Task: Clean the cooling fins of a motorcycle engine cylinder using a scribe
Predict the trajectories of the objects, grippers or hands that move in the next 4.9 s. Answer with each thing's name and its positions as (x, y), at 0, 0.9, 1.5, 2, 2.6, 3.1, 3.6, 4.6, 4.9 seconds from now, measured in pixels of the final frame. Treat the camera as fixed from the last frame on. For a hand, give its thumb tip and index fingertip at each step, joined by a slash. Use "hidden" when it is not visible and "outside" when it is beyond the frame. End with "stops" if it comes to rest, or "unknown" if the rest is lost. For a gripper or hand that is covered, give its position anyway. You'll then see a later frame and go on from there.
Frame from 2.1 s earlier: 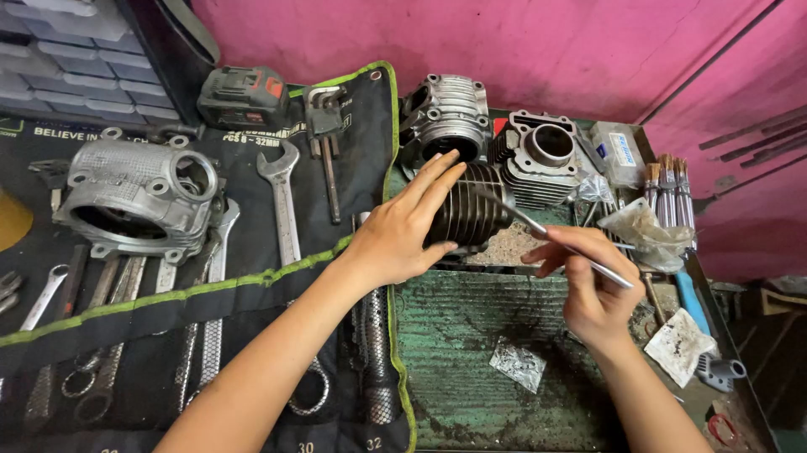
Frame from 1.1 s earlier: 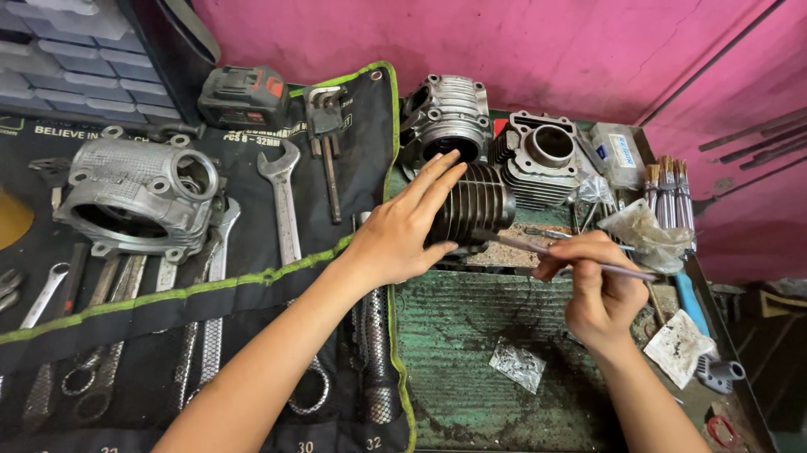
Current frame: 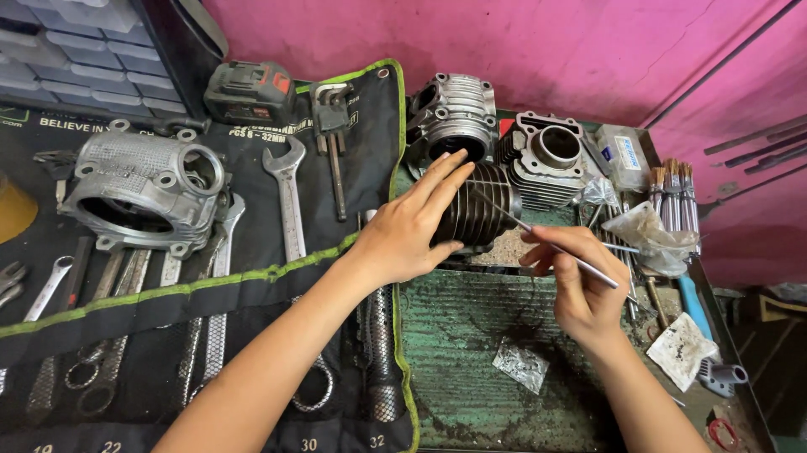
thin purple-handled brush: (545, 239) (557, 256) (556, 235) (553, 246) (570, 245) (552, 234) (540, 233) (559, 248) (555, 256)
right hand: (559, 255)/(532, 236) (567, 260)/(532, 249) (571, 255)/(545, 234) (564, 257)/(533, 240) (582, 253)/(550, 234) (569, 251)/(541, 230) (557, 250)/(530, 229) (583, 249)/(544, 235) (575, 252)/(537, 246)

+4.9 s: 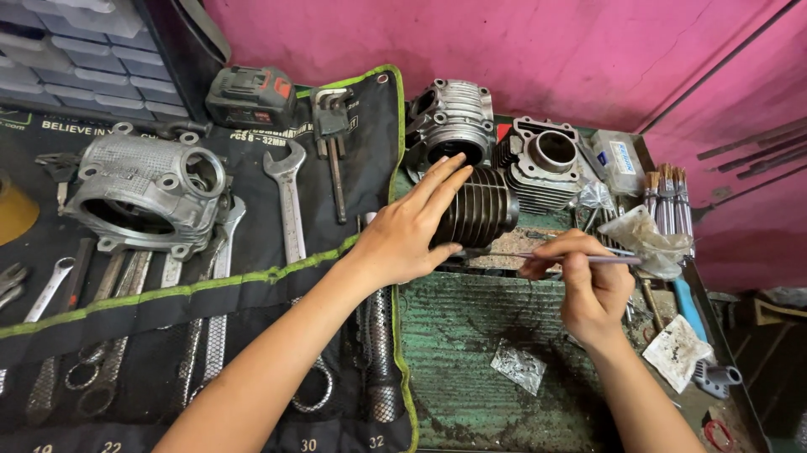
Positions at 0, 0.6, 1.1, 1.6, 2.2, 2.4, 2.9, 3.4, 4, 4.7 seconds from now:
thin purple-handled brush: (552, 258) (549, 245) (546, 240) (533, 269) (543, 251) (540, 257) (549, 266) (553, 262) (547, 249) (569, 261)
right hand: (571, 254)/(534, 249) (566, 257)/(530, 239) (561, 254)/(531, 233) (549, 265)/(516, 257) (561, 262)/(528, 248) (548, 262)/(518, 249) (558, 263)/(528, 258) (566, 262)/(533, 256) (560, 257)/(532, 245) (574, 258)/(545, 248)

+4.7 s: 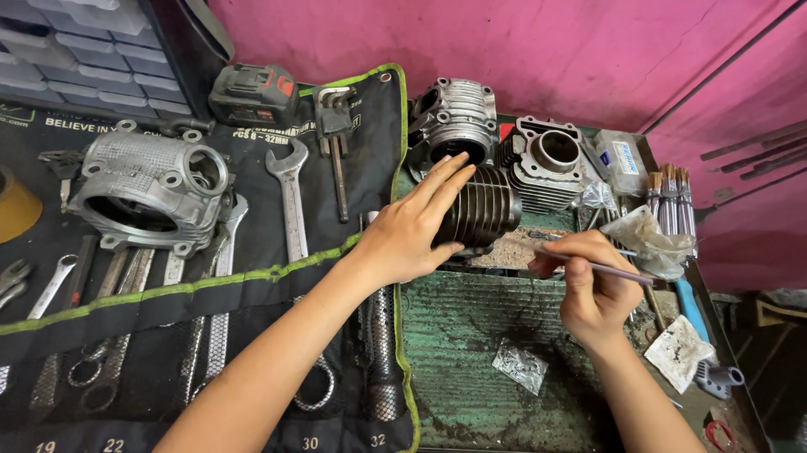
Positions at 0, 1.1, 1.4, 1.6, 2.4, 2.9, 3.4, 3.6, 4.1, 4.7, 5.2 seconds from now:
thin purple-handled brush: (571, 260) (570, 238) (558, 243) (563, 245) (523, 258) (572, 257) (524, 255) (516, 260) (505, 261) (513, 252) (531, 222)
right hand: (576, 257)/(547, 247) (585, 247)/(562, 228) (551, 244)/(547, 228) (554, 253)/(553, 231) (503, 258)/(509, 237) (564, 267)/(554, 240) (504, 265)/(512, 237) (492, 269)/(502, 244) (488, 262)/(492, 247) (490, 255)/(494, 234) (507, 212)/(500, 215)

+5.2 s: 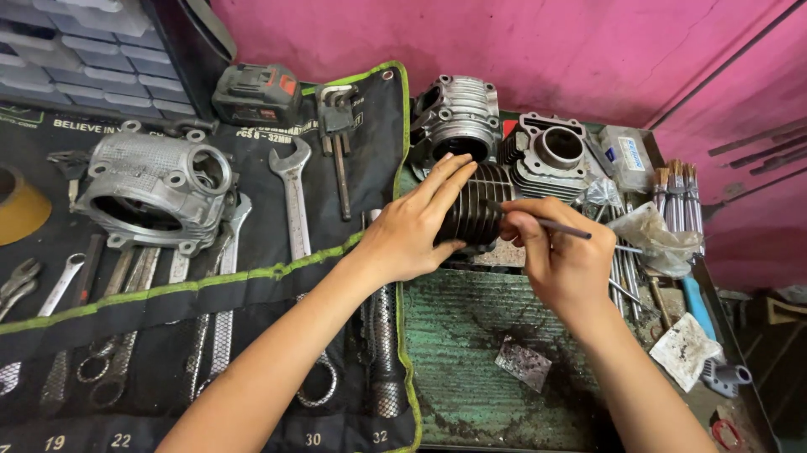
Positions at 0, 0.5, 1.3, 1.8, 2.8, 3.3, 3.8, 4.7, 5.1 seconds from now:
thin purple-handled brush: (532, 219) (570, 233) (511, 249) (513, 240) (496, 257) (512, 251) (526, 238) (533, 229) (537, 227)
left hand: (459, 247)/(475, 166) (459, 247)/(477, 164) (458, 248)/(475, 166) (459, 249)/(475, 166) (460, 248)/(475, 166) (460, 249)/(475, 165) (458, 248)/(471, 158) (460, 247)/(463, 193) (462, 245)/(464, 200)
right hand: (508, 209)/(501, 212) (571, 233)/(542, 215) (490, 250)/(494, 230) (487, 230)/(484, 218) (472, 250)/(471, 228) (486, 253)/(491, 226) (523, 229)/(506, 219) (534, 218)/(515, 214) (529, 214)/(511, 209)

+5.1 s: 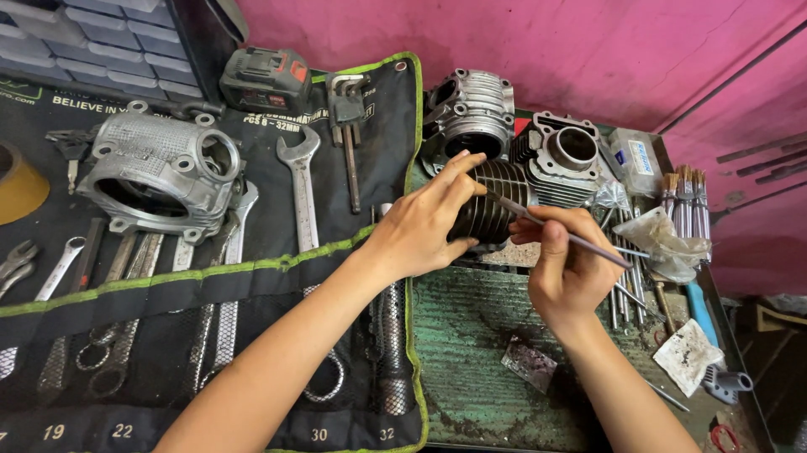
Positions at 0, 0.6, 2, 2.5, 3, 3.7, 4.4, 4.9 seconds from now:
thin purple-handled brush: (556, 229) (554, 226) (540, 227) (525, 231) (565, 234) (551, 245) (572, 242) (564, 230)
left hand: (473, 244)/(479, 198) (475, 196)/(474, 183) (479, 197)/(481, 188) (476, 200)/(480, 191) (471, 196)/(483, 179) (482, 193)/(487, 189) (491, 209)/(492, 200) (473, 188)/(485, 158)
right hand: (549, 216)/(529, 210) (551, 214)/(533, 208) (522, 218)/(511, 209) (502, 221)/(498, 210) (556, 224)/(529, 215) (537, 240)/(517, 221) (558, 236)/(541, 225) (548, 222)/(535, 215)

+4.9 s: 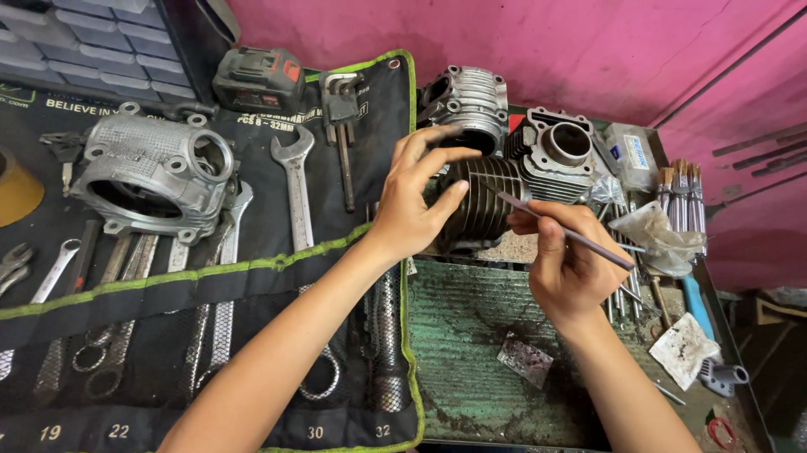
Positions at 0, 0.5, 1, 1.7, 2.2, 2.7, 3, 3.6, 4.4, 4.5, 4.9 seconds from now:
thin purple-handled brush: (556, 225) (543, 226) (524, 228) (569, 225) (550, 223) (553, 233) (558, 230) (551, 225) (520, 229) (524, 223) (574, 226)
left hand: (466, 185)/(478, 155) (460, 185)/(478, 170) (453, 186)/(478, 171) (452, 194)/(477, 163) (461, 197)/(483, 172) (482, 192)/(484, 183) (485, 185)/(482, 182) (478, 204)/(479, 179) (470, 203)/(477, 182) stops
right hand: (539, 218)/(527, 211) (528, 219)/(519, 207) (499, 221)/(501, 207) (552, 215)/(536, 204) (527, 217)/(526, 202) (531, 226)/(527, 209) (535, 222)/(535, 211) (529, 218)/(533, 209) (494, 221)/(498, 209) (500, 216)/(502, 208) (556, 215)/(541, 207)

